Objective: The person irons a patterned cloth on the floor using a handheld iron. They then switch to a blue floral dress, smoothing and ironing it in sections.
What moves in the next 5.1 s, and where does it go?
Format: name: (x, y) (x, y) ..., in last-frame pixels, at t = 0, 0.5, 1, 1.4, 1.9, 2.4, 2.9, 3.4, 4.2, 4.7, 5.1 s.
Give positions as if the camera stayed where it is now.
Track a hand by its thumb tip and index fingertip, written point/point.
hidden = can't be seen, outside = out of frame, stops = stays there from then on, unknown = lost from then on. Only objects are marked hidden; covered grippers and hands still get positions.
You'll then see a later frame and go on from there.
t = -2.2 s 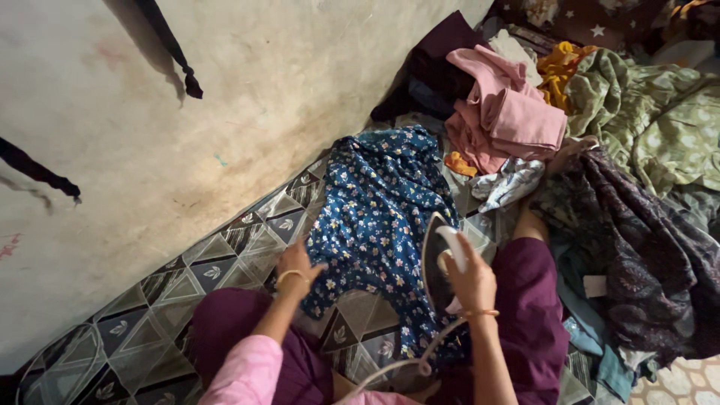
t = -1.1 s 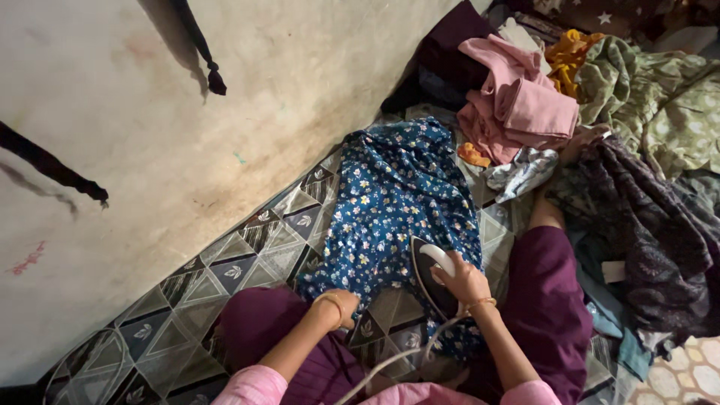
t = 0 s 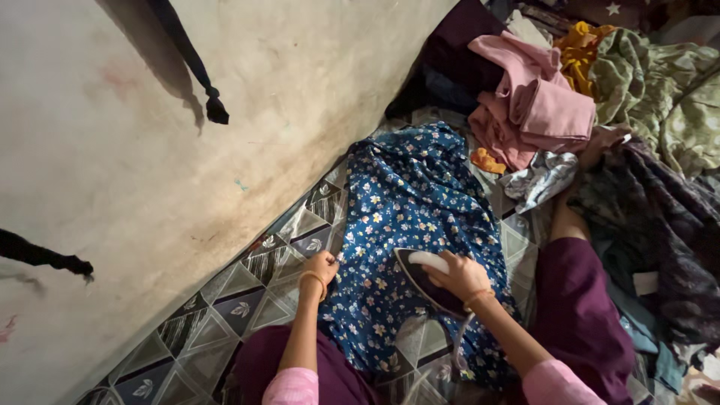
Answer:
black and white clothes iron: (429, 279) (387, 268) (400, 285) (385, 282) (351, 290) (436, 281) (375, 264) (441, 290) (377, 286) (378, 286) (393, 289)
left hand: (339, 263)/(334, 261) (333, 262)/(329, 262) (337, 263)/(329, 263) (337, 281)/(324, 273) (318, 249)/(309, 255) (332, 259)/(321, 266) (330, 260)/(324, 262) (335, 247)/(328, 253) (319, 236)/(315, 238) (329, 235)/(324, 238) (344, 273)/(331, 272)
right hand: (425, 269)/(442, 260) (381, 264)/(389, 251) (396, 277)/(405, 267) (383, 275)/(384, 260) (337, 290)/(352, 277) (435, 276)/(443, 265) (368, 256)/(379, 249) (443, 289)/(453, 270) (372, 282)/(377, 271) (367, 282)/(381, 268) (383, 274)/(397, 257)

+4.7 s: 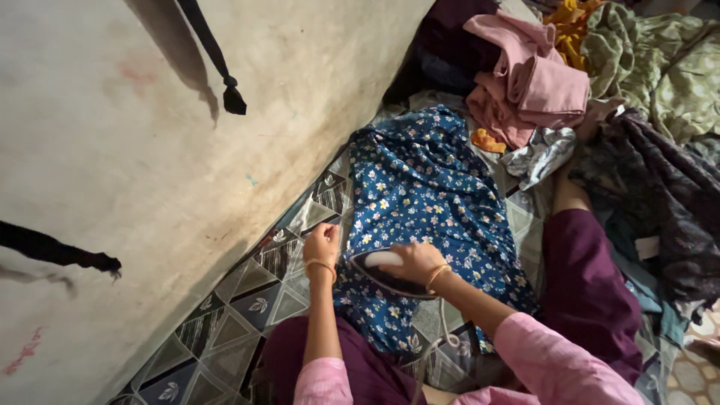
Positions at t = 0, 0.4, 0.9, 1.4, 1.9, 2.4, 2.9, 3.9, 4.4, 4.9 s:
black and white clothes iron: (391, 271) (407, 273) (391, 277) (380, 282) (384, 281) (404, 264) (401, 264) (393, 287) (387, 302) (448, 310)
left hand: (337, 225)/(332, 228) (353, 262)/(339, 262) (353, 247)/(343, 250) (339, 236)/(333, 239) (338, 235)/(333, 239) (347, 247)/(341, 255) (346, 247)/(338, 253) (338, 237)/(333, 240) (336, 232)/(330, 235) (373, 243)/(365, 234)
right hand: (381, 268)/(393, 253) (396, 260)/(408, 241) (381, 273)/(394, 260) (372, 281)/(383, 265) (378, 274)/(387, 259) (396, 248)/(415, 243) (397, 252)/(407, 245) (385, 283)/(393, 266) (378, 302)/(388, 285) (445, 302)/(461, 288)

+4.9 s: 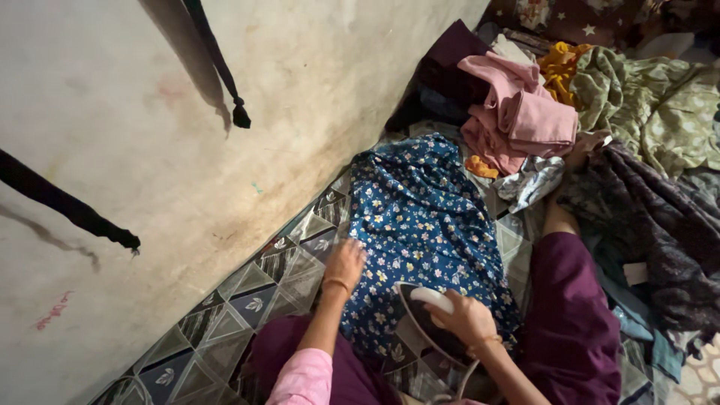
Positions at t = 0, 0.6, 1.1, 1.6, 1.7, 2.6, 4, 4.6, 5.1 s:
black and white clothes iron: (433, 320) (466, 315) (534, 281) (562, 284) (562, 283) (444, 248) (287, 226) stops
blue floral dress: (422, 242) (422, 242) (414, 255) (411, 256) (412, 256) (401, 262) (403, 262) (416, 265) (453, 295)
left hand: (365, 252)/(359, 245) (352, 263)/(334, 243) (334, 306)/(327, 296) (450, 348)/(459, 345) (451, 364)/(461, 359) (343, 282)/(324, 279) (338, 300)/(326, 285) (366, 290)/(341, 268) (393, 320)/(387, 310)
right hand: (427, 308)/(444, 297) (465, 304)/(484, 304) (551, 277)/(552, 278) (579, 282)/(584, 282) (578, 280)/(581, 281) (449, 261)/(453, 242) (442, 269)/(452, 253) (472, 324)/(478, 313) (521, 321)/(514, 317)

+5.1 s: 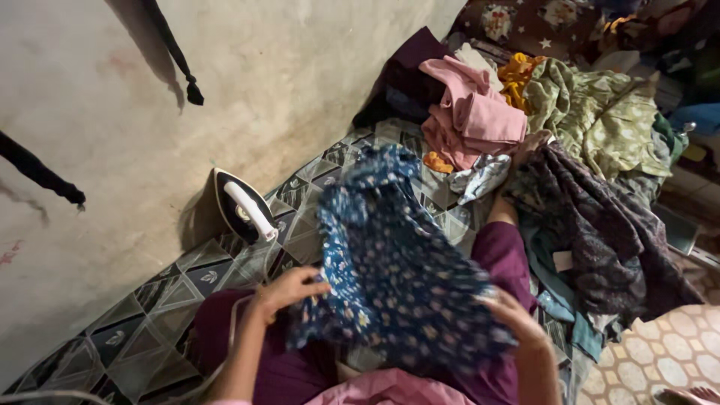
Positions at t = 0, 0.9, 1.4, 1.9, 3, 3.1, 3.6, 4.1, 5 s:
blue floral dress: (388, 270) (402, 68) (384, 212) (375, 249) (379, 236) (381, 238) (383, 234) stops
left hand: (328, 288)/(327, 282) (263, 23)/(269, 18) (302, 248)/(302, 245) (314, 329)/(297, 316) (323, 208)/(320, 207) (327, 211)/(322, 212) (332, 200)/(325, 193) (327, 214)/(319, 204) (333, 223)/(329, 215)
right hand: (451, 296)/(448, 295) (563, 56)/(562, 44) (482, 252)/(470, 244) (457, 323)/(463, 318) (441, 211)/(448, 210) (440, 210)/(444, 212) (432, 210)/(437, 201) (440, 211)/(449, 207) (439, 221)/(445, 213)

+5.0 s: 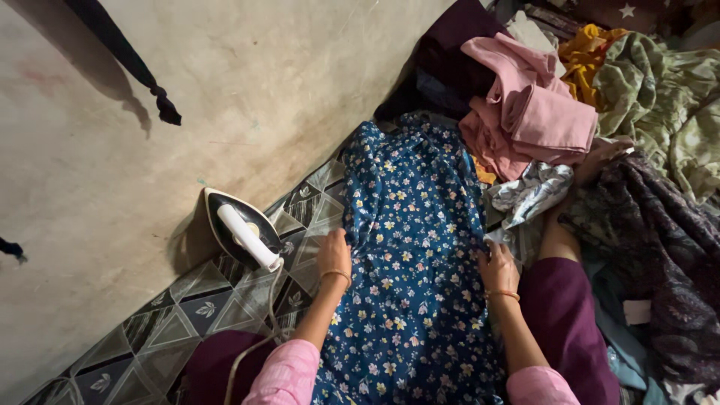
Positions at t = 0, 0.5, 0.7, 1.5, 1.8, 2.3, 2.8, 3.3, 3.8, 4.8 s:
blue floral dress: (411, 262) (409, 266) (409, 269) (402, 273) (399, 275) (404, 272) (404, 255) (403, 243) (404, 243) (409, 237)
left hand: (349, 245)/(345, 236) (356, 246)/(348, 245) (343, 226)/(338, 227) (327, 223)/(321, 229) (330, 238)/(314, 242) (313, 250)/(309, 248) (338, 197)/(319, 197) (338, 199)/(324, 195) (343, 196)/(334, 201) (354, 171)/(328, 142)
right hand: (479, 250)/(487, 240) (471, 255)/(484, 254) (478, 252)/(489, 252) (483, 242)/(492, 243) (481, 253)/(491, 248) (497, 257)/(507, 255) (468, 199)/(474, 198) (453, 178)/(457, 179) (450, 182)/(454, 180) (471, 169)/(496, 156)

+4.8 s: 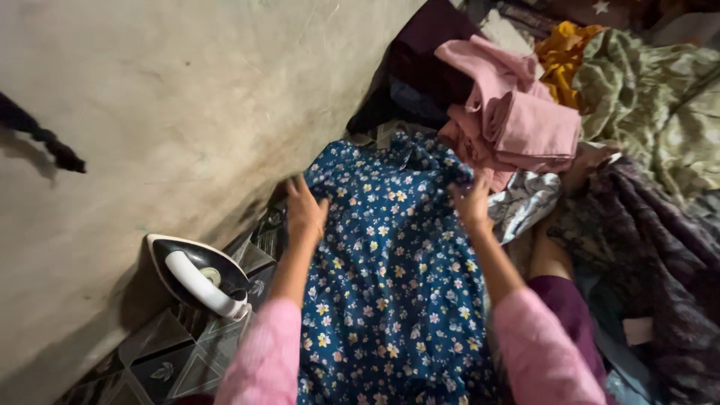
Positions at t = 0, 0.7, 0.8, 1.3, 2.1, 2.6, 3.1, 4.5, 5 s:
black and white clothes iron: (199, 277) (199, 277) (199, 277) (199, 276) (315, 340) (351, 366) (321, 370) (302, 366) (291, 276)
blue floral dress: (390, 270) (383, 316) (383, 316) (383, 316) (383, 316) (388, 296) (387, 277) (384, 286) (388, 279)
left hand: (327, 199)/(295, 171) (339, 341)/(311, 318) (334, 345)/(303, 323) (234, 273)/(208, 274) (323, 301)/(323, 301) (289, 289)/(285, 292) (308, 276)/(296, 270) (288, 271)/(285, 266) (284, 265)/(282, 266)
right hand: (450, 187)/(476, 171) (446, 326)/(475, 304) (455, 328)/(490, 314) (408, 351)/(414, 333) (402, 358)/(407, 342) (369, 355)/(380, 333) (334, 363)/(339, 331) (314, 355)/(313, 323) (300, 260)/(302, 234)

